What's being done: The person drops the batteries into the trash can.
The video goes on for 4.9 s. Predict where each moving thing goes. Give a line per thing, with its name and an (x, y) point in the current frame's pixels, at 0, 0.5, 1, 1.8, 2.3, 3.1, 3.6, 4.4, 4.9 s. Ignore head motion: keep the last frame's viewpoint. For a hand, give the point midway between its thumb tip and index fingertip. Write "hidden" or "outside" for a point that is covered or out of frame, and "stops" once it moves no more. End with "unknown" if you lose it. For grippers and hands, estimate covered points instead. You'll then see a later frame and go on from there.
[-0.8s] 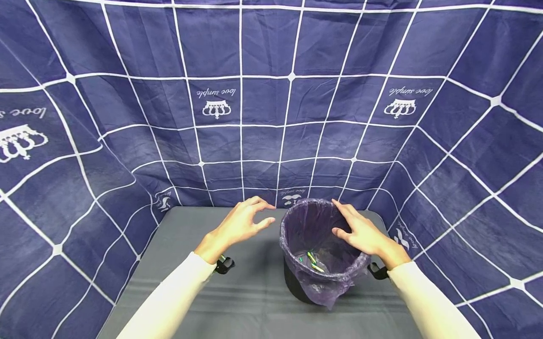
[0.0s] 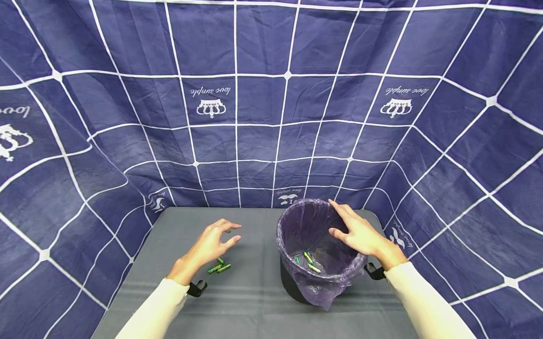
green and yellow battery: hidden hidden hidden (172, 279) (175, 279) (175, 277) (177, 274) (199, 255) (222, 241)
left hand: (235, 236) (206, 251) (188, 267) (174, 283) (173, 285) (171, 283) (175, 279) (197, 259) (220, 246)

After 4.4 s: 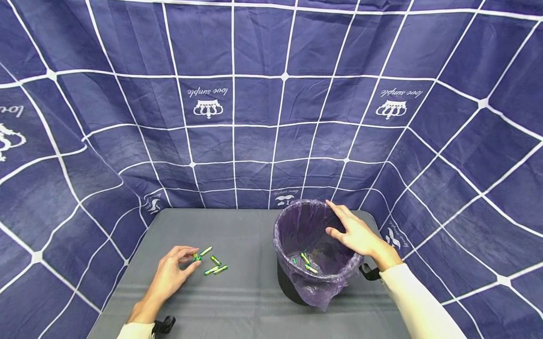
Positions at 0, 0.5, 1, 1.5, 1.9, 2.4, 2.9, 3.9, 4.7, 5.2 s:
green and yellow battery: (196, 256) (219, 242) (248, 223) (278, 208) (298, 202) (317, 201) (306, 257) hidden hidden hidden
left hand: (193, 260) (217, 246) (247, 226) (279, 211) (300, 206) (320, 206) (317, 210) (283, 213) (248, 225) (228, 236)

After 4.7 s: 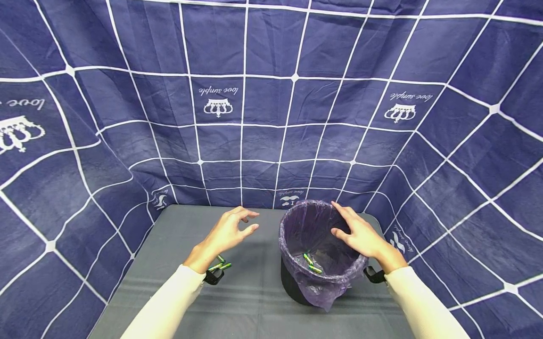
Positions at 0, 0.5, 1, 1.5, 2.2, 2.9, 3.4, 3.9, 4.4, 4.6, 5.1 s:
green and yellow battery: (203, 256) (203, 256) (203, 256) (203, 256) (202, 260) (202, 264) (202, 266) (203, 264) (212, 250) (219, 245) (235, 233)
left hand: (254, 224) (234, 234) (217, 247) (204, 256) (198, 263) (198, 271) (197, 273) (197, 272) (206, 257) (212, 251) (229, 240)

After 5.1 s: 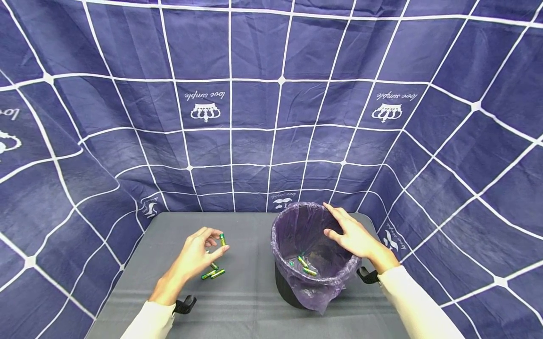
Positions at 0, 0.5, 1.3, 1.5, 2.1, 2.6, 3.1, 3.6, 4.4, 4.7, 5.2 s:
green and yellow battery: (222, 239) (242, 229) (284, 207) (290, 205) (297, 251) hidden hidden hidden hidden hidden hidden
left hand: (220, 246) (240, 234) (283, 212) (291, 210) (304, 211) (289, 212) (270, 211) (243, 218) (213, 240) (206, 248) (202, 258)

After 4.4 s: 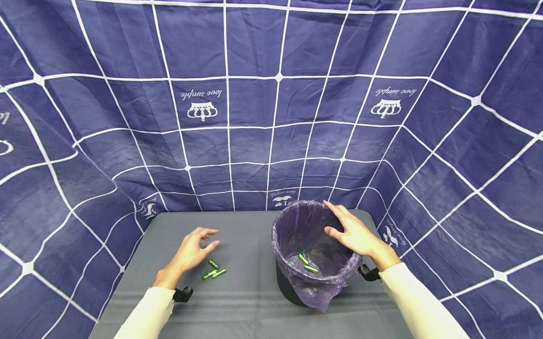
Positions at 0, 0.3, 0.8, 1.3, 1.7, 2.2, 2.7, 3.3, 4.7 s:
green and yellow battery: (204, 254) (204, 254) (204, 254) (205, 256) (202, 258) (199, 256) (204, 246) (219, 229) (274, 206)
left hand: (212, 240) (206, 248) (203, 258) (200, 260) (197, 263) (195, 261) (199, 251) (213, 234) (274, 209)

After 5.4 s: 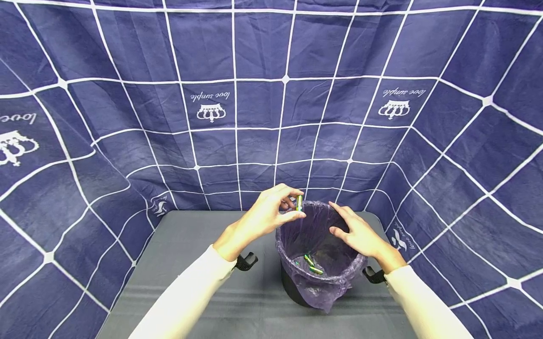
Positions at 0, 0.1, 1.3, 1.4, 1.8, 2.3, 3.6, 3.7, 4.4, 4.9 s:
left hand: (301, 208) (303, 208) (278, 216) (273, 218) (253, 227) (234, 242) (211, 276) (211, 277) (207, 278) (207, 268)

